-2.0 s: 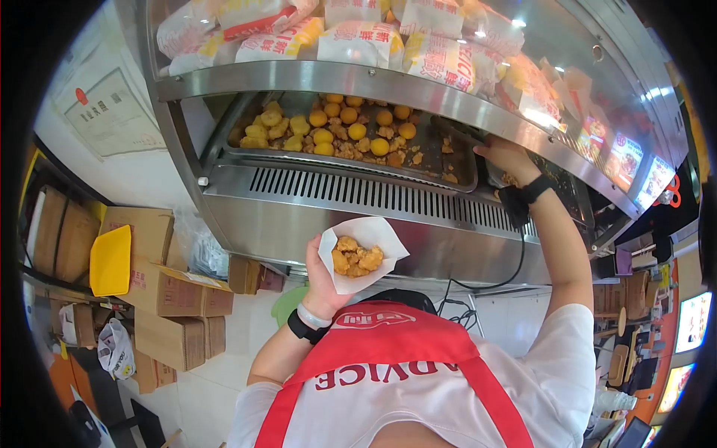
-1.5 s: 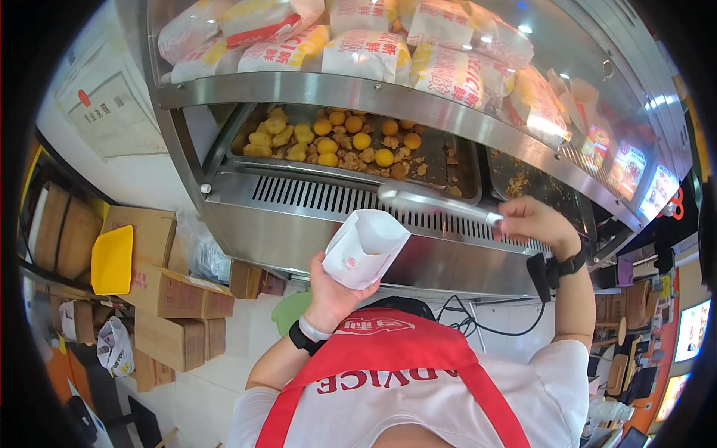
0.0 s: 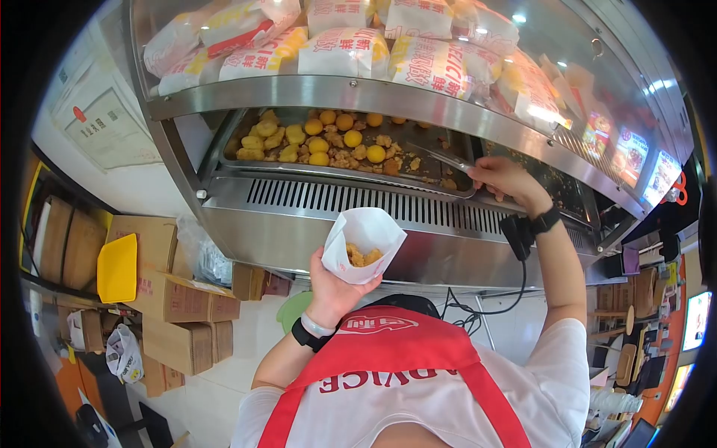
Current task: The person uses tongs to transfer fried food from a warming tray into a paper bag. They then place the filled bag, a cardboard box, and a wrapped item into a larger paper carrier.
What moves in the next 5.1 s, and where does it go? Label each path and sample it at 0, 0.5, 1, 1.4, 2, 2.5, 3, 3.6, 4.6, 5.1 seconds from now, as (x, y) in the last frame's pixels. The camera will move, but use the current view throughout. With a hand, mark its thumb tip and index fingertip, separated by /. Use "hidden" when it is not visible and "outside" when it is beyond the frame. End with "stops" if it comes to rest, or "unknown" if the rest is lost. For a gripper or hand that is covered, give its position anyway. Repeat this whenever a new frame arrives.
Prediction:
white paper food bag: (362, 245) (355, 245) (360, 263) (352, 284) (345, 283) (341, 268) (343, 254) (330, 255) (340, 285) (333, 281)
metal tongs: (448, 160) (443, 187) (453, 165) (442, 164) (434, 160) (438, 162) (439, 217) (439, 211) (438, 235) (431, 239)
fried chicken piece: hidden hidden hidden hidden (389, 167) (389, 166) (362, 220) (349, 261) hidden hidden
left hand: (323, 245)/(356, 234) (319, 248)/(350, 237) (322, 245)/(355, 237) (308, 244)/(348, 251) (303, 239)/(339, 252) (303, 233)/(340, 241) (301, 234)/(338, 226) (305, 250)/(340, 243) (309, 245)/(342, 251) (304, 253)/(332, 249)
right hand: (471, 170)/(478, 184) (493, 192)/(496, 204) (481, 177)/(486, 190) (460, 169)/(469, 182) (459, 171)/(469, 184) (467, 181)/(478, 193) (501, 240)/(509, 239) (506, 253)/(512, 246) (506, 277)/(514, 262) (499, 280)/(508, 264)

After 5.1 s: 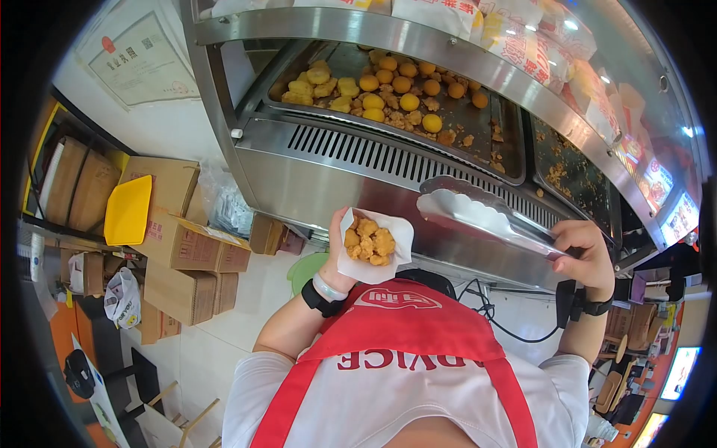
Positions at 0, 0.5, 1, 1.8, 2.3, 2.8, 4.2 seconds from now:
white paper food bag: (373, 245) (379, 239) (386, 237) (373, 232) (370, 250) (360, 236) (423, 237)
metal tongs: (491, 218) (479, 228) (454, 231) (463, 227) (523, 159) (497, 168) hidden
left hand: (347, 210)/(378, 210) (349, 206)/(384, 205) (351, 206)/(383, 206) (348, 203)/(388, 201) (359, 211)/(377, 213) (347, 205)/(359, 208) (386, 244)/(415, 224)
right hand: (552, 272)/(557, 259) (543, 272)/(549, 258) (517, 253)/(520, 247) (525, 259)/(540, 246) (544, 203)/(554, 201) (531, 224)/(541, 223) unknown

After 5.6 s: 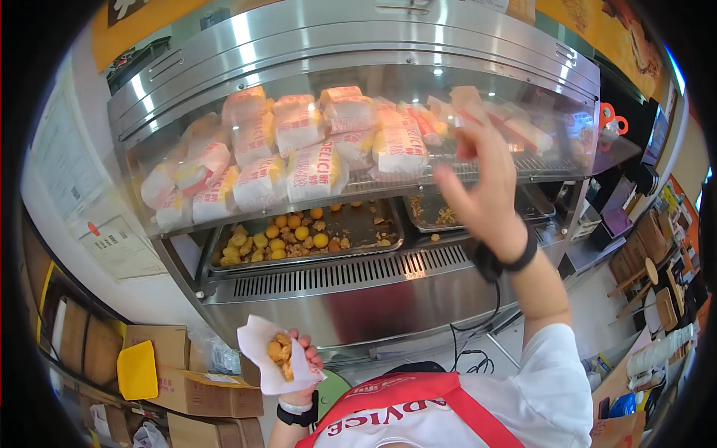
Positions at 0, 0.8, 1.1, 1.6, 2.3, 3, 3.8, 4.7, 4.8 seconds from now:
white paper food bag: (277, 356) (344, 236) (407, 158) (430, 134) (488, 99) (514, 93) (431, 264) (421, 292) (416, 299)
red and white cardboard box: (527, 134) (527, 134) (527, 134) (527, 134) (529, 132) (511, 102) (469, 219) (448, 249) (441, 254)
clear hinged warmer door: (358, 146) (358, 146) (358, 146) (358, 146) (409, 146) (411, 146) (398, 131) stops
left hand: (275, 344)/(291, 336) (321, 263)/(342, 224) (393, 172)/(389, 147) (418, 149)/(409, 121) (496, 101)/(463, 81) (523, 87)/(492, 61) (425, 300)/(422, 244) (421, 288)/(414, 256) (415, 296)/(406, 262)
right hand: (438, 172)/(456, 139) (463, 288)/(451, 297) (515, 274)/(509, 272) (536, 190)/(543, 166) (527, 149)/(529, 123) (508, 95)/(500, 99) (473, 194)/(442, 213) (435, 141)/(424, 140) (444, 143)/(433, 143)

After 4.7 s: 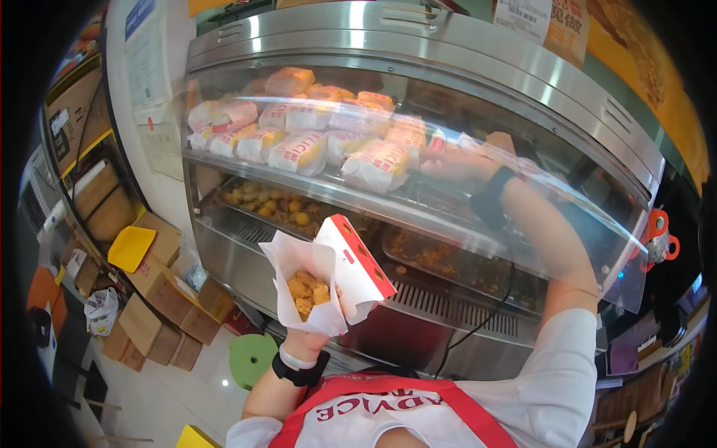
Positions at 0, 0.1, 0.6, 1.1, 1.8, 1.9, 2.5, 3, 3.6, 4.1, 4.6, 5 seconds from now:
white paper food bag: (305, 286) (300, 290) (283, 315) (264, 350) (221, 362) (224, 388) hidden hidden hidden hidden hidden hidden
red and white cardboard box: (356, 267) (350, 268) (329, 289) (308, 315) (262, 315) (259, 337) outside hidden hidden hidden hidden hidden
long wrapped roll with pink print: (437, 148) (434, 156) (452, 140) (471, 124) (347, 233) (347, 246) outside hidden hidden hidden hidden hidden
clear hinged warmer door: (414, 151) (414, 152) (409, 154) (409, 157) (367, 168) (367, 168) hidden hidden hidden hidden hidden hidden
left hand: (300, 280)/(325, 255) (293, 283)/(319, 257) (279, 300)/(300, 282) (280, 330)/(289, 308) (227, 344)/(235, 315) (220, 376)/(226, 344) unknown
right hand: (431, 169)/(425, 166) (433, 173)/(427, 170) (438, 176)/(437, 179) (465, 140)/(465, 137) (374, 282)/(362, 212) (365, 289)/(353, 226) outside unknown

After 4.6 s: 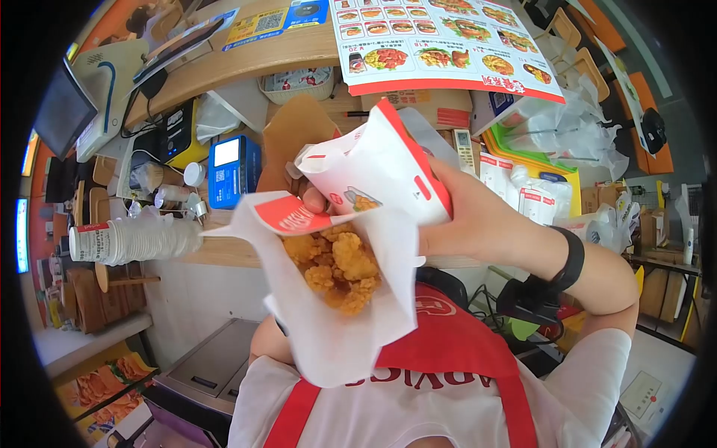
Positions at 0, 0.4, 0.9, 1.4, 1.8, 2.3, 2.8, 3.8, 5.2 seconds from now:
white paper food bag: (330, 280) (191, 256) (184, 241) (185, 244) (205, 255) (356, 170) (449, 197) hidden hidden
red and white cardboard box: (379, 168) (415, 136) (281, 167) (335, 182) (305, 190) (309, 189) stops
brown paper carrier bag: (415, 223) (403, 217) (403, 217) (403, 217) (403, 217) (412, 217) (422, 218) (398, 217) (418, 212)
left hand: (285, 183)/(336, 173) (190, 249)/(197, 205) (167, 240)/(178, 192) (180, 223)/(180, 187) (176, 229)/(194, 199) (303, 200)/(319, 142) (393, 273)/(406, 262) (394, 288)/(411, 279) (381, 267)/(398, 258)
right hand: (403, 237)/(390, 179) (419, 176)/(415, 114) (288, 168)/(273, 147) (277, 179)/(295, 164) (273, 160)/(267, 154) (430, 167)/(419, 137) (469, 209)/(470, 203) (422, 212)/(423, 209) (400, 223)/(395, 219)

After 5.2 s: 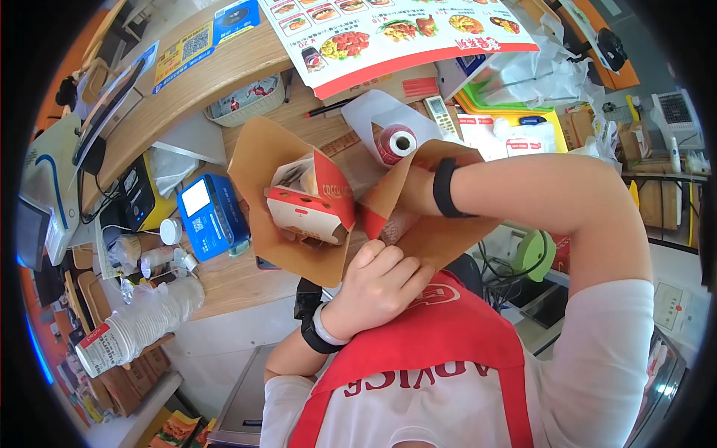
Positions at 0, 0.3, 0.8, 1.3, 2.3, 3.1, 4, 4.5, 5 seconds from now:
brown paper carrier bag: (428, 207) (429, 211) (455, 219) (455, 241) (455, 244) (464, 249) (467, 240) (470, 245) (461, 234)
left hand: (410, 281)/(426, 268) (413, 283)/(428, 265) (429, 273)/(446, 258) (428, 282)/(443, 274) (427, 291)/(440, 284) (433, 302)/(444, 295) (434, 300)/(446, 295) (436, 297)/(448, 292) (430, 298)/(447, 289)
right hand: (406, 218)/(397, 214) (397, 214)/(385, 211) (417, 210)/(408, 204) (416, 229)/(414, 227) (475, 247)/(461, 236) (425, 237)/(420, 234) (455, 238)/(451, 233) (505, 223)/(513, 215) (505, 198)/(511, 196)

